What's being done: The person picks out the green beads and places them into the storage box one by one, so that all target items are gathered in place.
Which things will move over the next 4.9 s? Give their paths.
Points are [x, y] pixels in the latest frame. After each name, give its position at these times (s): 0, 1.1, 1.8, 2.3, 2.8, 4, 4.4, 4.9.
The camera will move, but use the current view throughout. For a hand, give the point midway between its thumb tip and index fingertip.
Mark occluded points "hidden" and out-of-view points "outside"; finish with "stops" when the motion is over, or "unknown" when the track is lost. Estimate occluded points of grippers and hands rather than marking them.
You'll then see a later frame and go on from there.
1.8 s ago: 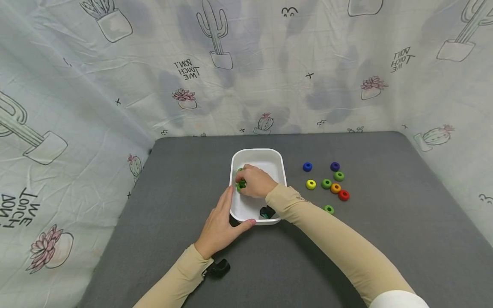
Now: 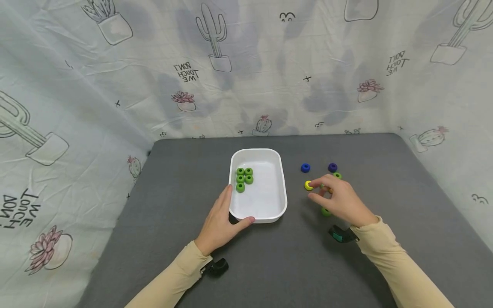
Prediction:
green bead: [326, 211] [323, 209] [317, 201] [300, 194] [281, 183] [250, 176] [248, 180] [248, 183]
right hand: [308, 193] [321, 211] [314, 203] [298, 195] [278, 186] [246, 178] stops

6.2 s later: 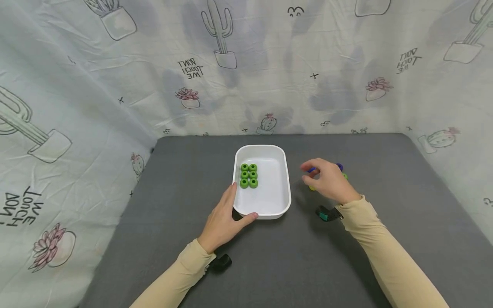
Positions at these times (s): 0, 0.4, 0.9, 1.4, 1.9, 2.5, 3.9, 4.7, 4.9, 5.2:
green bead: [329, 184] [329, 184] [329, 184] [330, 185] [327, 183] [305, 180] [244, 186] [244, 194] stops
right hand: [301, 175] [319, 178] [325, 183] [325, 186] [325, 184] [301, 181] [242, 189] [246, 181] [256, 174] [283, 169]

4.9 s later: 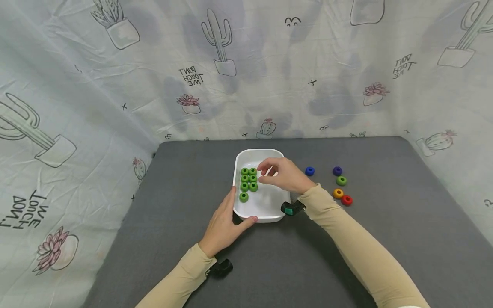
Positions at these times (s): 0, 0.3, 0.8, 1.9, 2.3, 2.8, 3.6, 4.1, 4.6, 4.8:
green bead: [341, 181] [341, 181] [341, 181] [342, 180] [338, 176] [308, 178] [264, 181] [258, 185] [253, 195] [253, 196]
right hand: [256, 177] [282, 171] [333, 168] [339, 179] [335, 176] [305, 179] [262, 182] [254, 187] [251, 195] [248, 196]

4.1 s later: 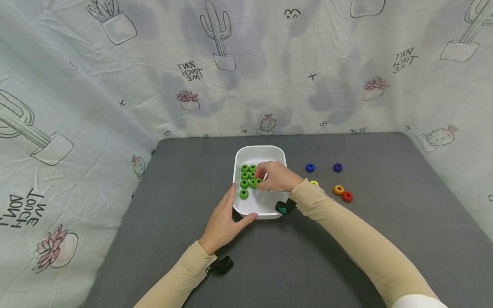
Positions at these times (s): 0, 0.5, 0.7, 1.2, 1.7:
green bead: [259, 182] [253, 192] stops
right hand: [255, 184] [252, 192] [249, 193] [244, 198] [243, 196]

